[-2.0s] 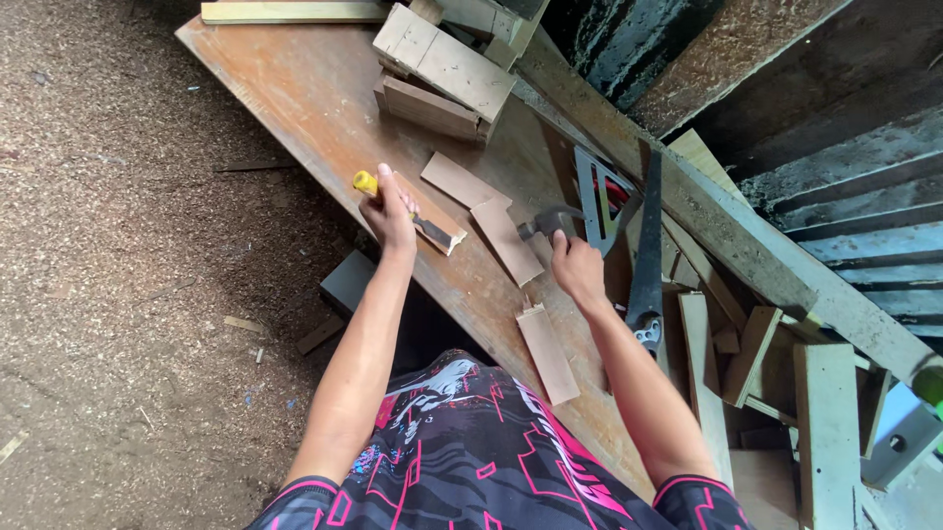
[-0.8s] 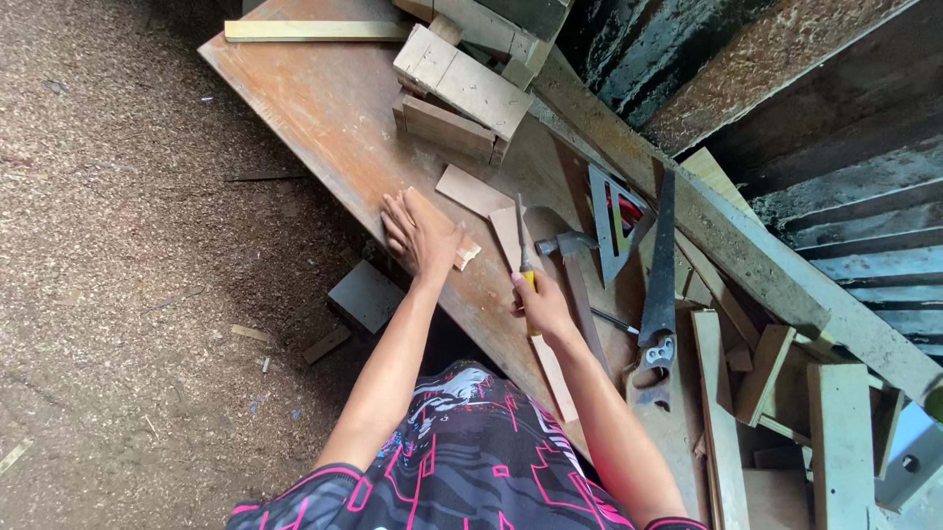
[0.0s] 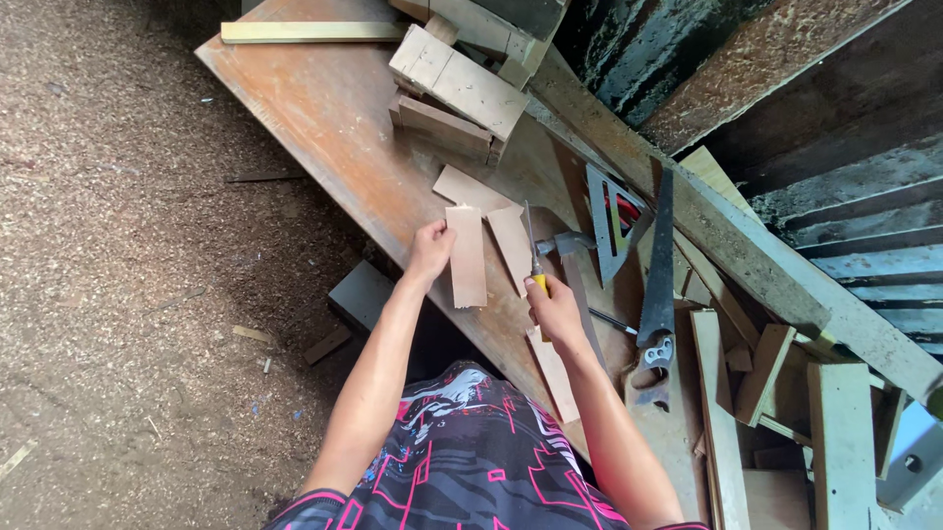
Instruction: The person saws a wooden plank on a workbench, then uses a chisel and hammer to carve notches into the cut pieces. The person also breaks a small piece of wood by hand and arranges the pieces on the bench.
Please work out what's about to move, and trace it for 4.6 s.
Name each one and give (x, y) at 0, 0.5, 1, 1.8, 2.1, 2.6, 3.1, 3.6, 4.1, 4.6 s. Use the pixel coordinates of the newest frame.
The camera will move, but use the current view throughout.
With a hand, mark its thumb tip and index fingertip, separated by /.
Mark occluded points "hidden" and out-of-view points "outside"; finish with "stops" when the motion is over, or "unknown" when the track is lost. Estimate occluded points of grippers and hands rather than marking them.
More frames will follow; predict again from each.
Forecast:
yellow-handled chisel: (536, 272) (546, 276) (563, 297) (533, 289) (512, 237) (538, 246) (513, 278) (508, 282) stops
small flat wooden piece: (466, 256) (451, 251) (457, 242) (453, 280) (451, 287) (453, 248) (452, 247) (452, 248) (453, 247) (459, 251)
small flat wooden piece: (476, 193) (476, 193) (476, 193) (476, 193) (468, 214) (478, 177) stops
left hand: (453, 232)/(460, 231) (477, 246)/(489, 240) (467, 250)/(469, 221) (461, 294)/(463, 263) (458, 297)/(462, 267) (465, 254)/(454, 227) (464, 255)/(456, 227) (466, 257)/(457, 228) (468, 252)/(460, 225) (535, 272)/(529, 280)
right hand: (526, 278)/(524, 289) (557, 292)/(545, 296) (583, 319)/(586, 298) (542, 302)/(543, 281) (512, 248)/(517, 230) (542, 255)/(554, 235) (517, 287)/(521, 265) (508, 293)/(512, 272) (498, 298)/(499, 275) (528, 294)/(526, 277)

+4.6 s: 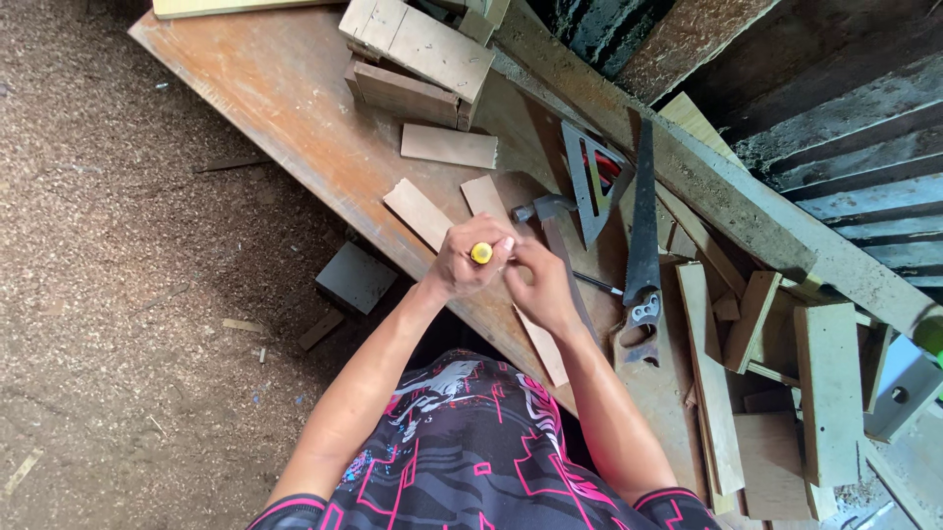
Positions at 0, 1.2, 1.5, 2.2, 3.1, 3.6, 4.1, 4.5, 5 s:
yellow-handled chisel: (480, 253) (482, 239) (484, 243) (486, 244) (420, 230) (448, 238) (466, 234) (479, 227) (483, 233)
claw hammer: (560, 253) (640, 255) (638, 267) (630, 262) (588, 280) (583, 285) (589, 288) (636, 248) (641, 245)
left hand: (507, 239)/(503, 247) (506, 227)/(486, 244) (513, 235)/(496, 244) (511, 230)/(491, 247) (398, 186)/(400, 212) (455, 215)/(447, 236) (483, 218)/(473, 238) (499, 219)/(481, 237) (504, 223)/(487, 239)
right hand: (506, 262)/(503, 245) (587, 248)/(607, 231) (565, 257)/(585, 241) (574, 250)/(591, 240) (543, 244)/(557, 248) (542, 262)/(557, 263) (542, 266)/(555, 266) (597, 229)/(608, 218) (584, 229)/(608, 217)

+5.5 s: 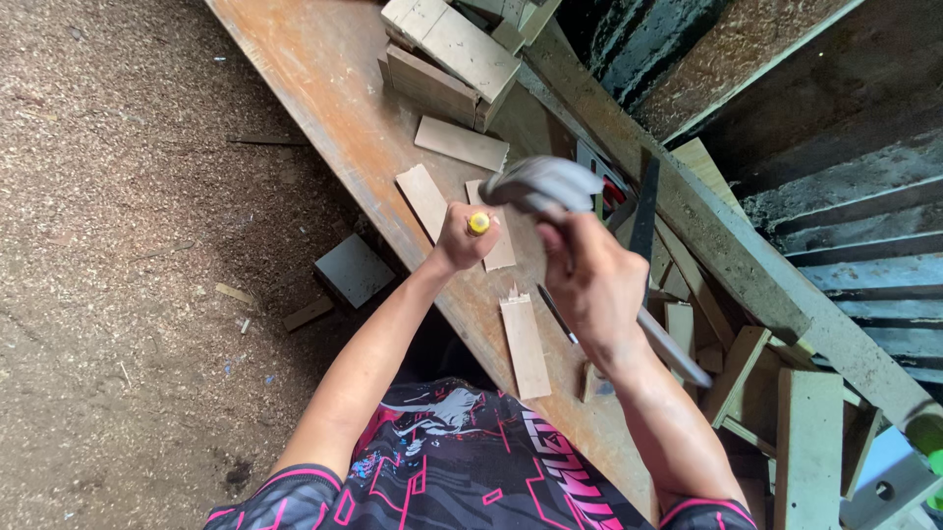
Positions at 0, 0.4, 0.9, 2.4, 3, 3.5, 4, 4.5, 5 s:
yellow-handled chisel: (476, 225) (449, 206) (422, 214) (460, 226) (466, 226) (421, 214) (435, 212) (465, 224) (467, 229)
claw hammer: (594, 256) (565, 275) (551, 305) (615, 252) (600, 239) (574, 282) (576, 290) (598, 257) (597, 243)
left hand: (496, 224)/(481, 236) (464, 174)/(455, 196) (415, 168)/(415, 192) (476, 208)/(464, 227) (485, 218)/(475, 231) (414, 171)/(413, 192) (443, 176)/(439, 201) (482, 212)/(469, 228) (485, 218)/(475, 230)
right hand: (534, 227)/(560, 226) (524, 241)/(541, 242) (517, 265)/(534, 273) (579, 218)/(591, 210) (546, 221)/(566, 211) (534, 248)/(549, 250) (541, 255)/(553, 260) (559, 233)/(572, 222) (545, 226)/(563, 220)

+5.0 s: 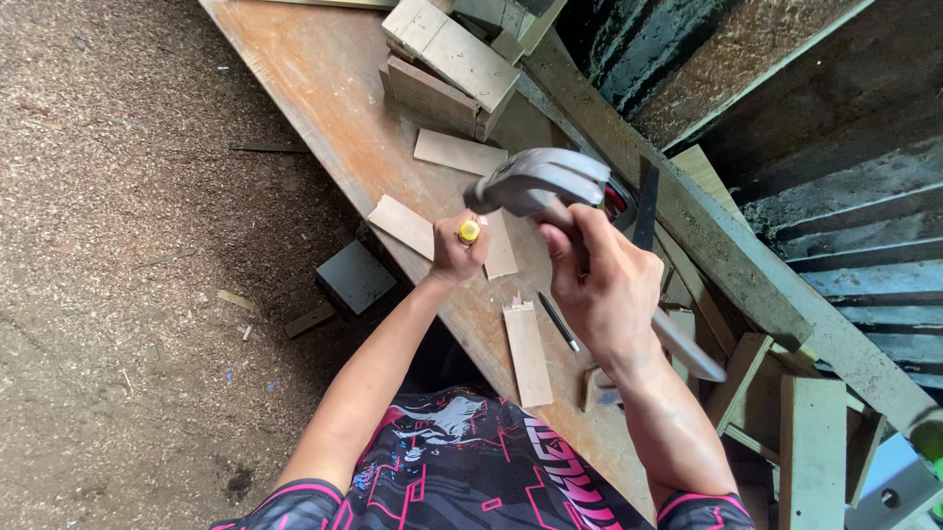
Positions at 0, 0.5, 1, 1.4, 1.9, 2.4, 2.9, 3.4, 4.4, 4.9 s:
yellow-handled chisel: (467, 234) (424, 215) (412, 226) (430, 234) (459, 235) (477, 242) (477, 245) (451, 225) (381, 299) (407, 287)
claw hammer: (594, 250) (583, 289) (593, 306) (587, 305) (591, 290) (603, 276) (605, 277) (606, 266) (576, 297) (565, 296)
small flat wooden piece: (410, 230) (410, 230) (410, 230) (410, 230) (410, 230) (410, 230) (410, 230) (410, 230) (439, 273) (455, 278)
left hand: (485, 223)/(475, 234) (426, 184)/(420, 200) (391, 194)/(393, 213) (430, 208)/(423, 223) (477, 220)/(467, 238) (492, 230)/(483, 242) (494, 231)/(488, 239) (469, 202)/(465, 220) (450, 255)/(405, 244) (479, 265)/(439, 238)
right hand: (541, 233)/(560, 227) (537, 260)/(555, 256) (553, 270)/(568, 272) (545, 269)/(560, 270) (549, 261)/(566, 256) (528, 241)/(549, 231) (542, 239)/(562, 230) (560, 233)/(574, 227) (543, 256)/(556, 256) (540, 264)/(552, 267)

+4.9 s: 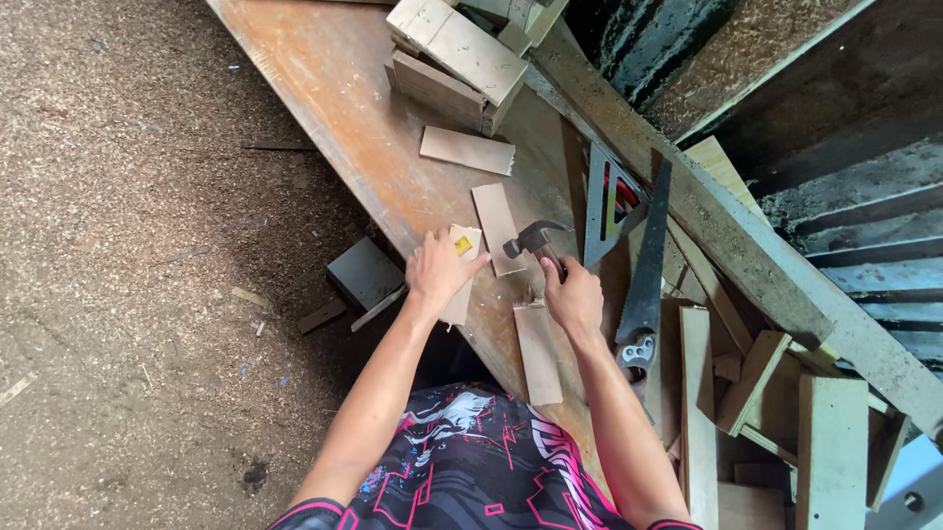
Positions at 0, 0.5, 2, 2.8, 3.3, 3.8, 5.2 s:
yellow-handled chisel: (413, 284) (442, 188) (486, 195) (491, 202) (447, 245) (463, 207) (464, 227)
claw hammer: (572, 294) (581, 287) (608, 234) (615, 242) (612, 251) (610, 251) (606, 263)
left hand: (485, 263)/(444, 236) (434, 142)/(445, 161) (513, 180)/(499, 193) (514, 194)/(503, 201) (470, 223)/(467, 240) (487, 194)/(477, 212) (489, 213)/(477, 226)
right hand: (546, 262)/(558, 265) (558, 252)/(565, 256) (541, 187)/(562, 181) (542, 203)/(565, 202) (554, 217)/(572, 205) (556, 217)/(573, 206) (549, 229)/(567, 217)

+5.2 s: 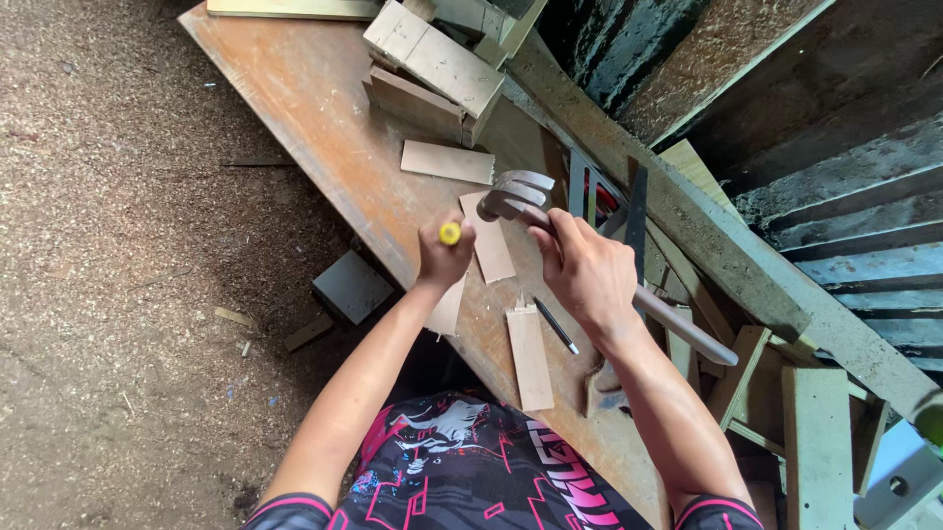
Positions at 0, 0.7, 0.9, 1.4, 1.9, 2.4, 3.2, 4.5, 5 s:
yellow-handled chisel: (449, 234) (428, 238) (446, 252) (502, 292) (519, 264) (510, 261) (532, 256) (527, 216) (503, 220)
claw hammer: (589, 262) (560, 279) (555, 280) (548, 271) stops
small flat wooden piece: (448, 291) (448, 291) (448, 291) (448, 291) (448, 284) (443, 260) (417, 236) stops
left hand: (474, 219)/(463, 232) (426, 220)/(428, 238) (452, 242)/(452, 252) (526, 356)/(521, 326) (496, 312)/(480, 281) (464, 261)/(440, 247) (434, 252)/(440, 243) stops
right hand: (532, 231)/(549, 219) (534, 257)/(549, 261) (532, 253)/(549, 258) (511, 276)/(498, 297) (521, 273)/(509, 276) (513, 278)/(508, 281) (532, 255)/(539, 248) (539, 182)/(528, 212) (522, 179)/(509, 205)

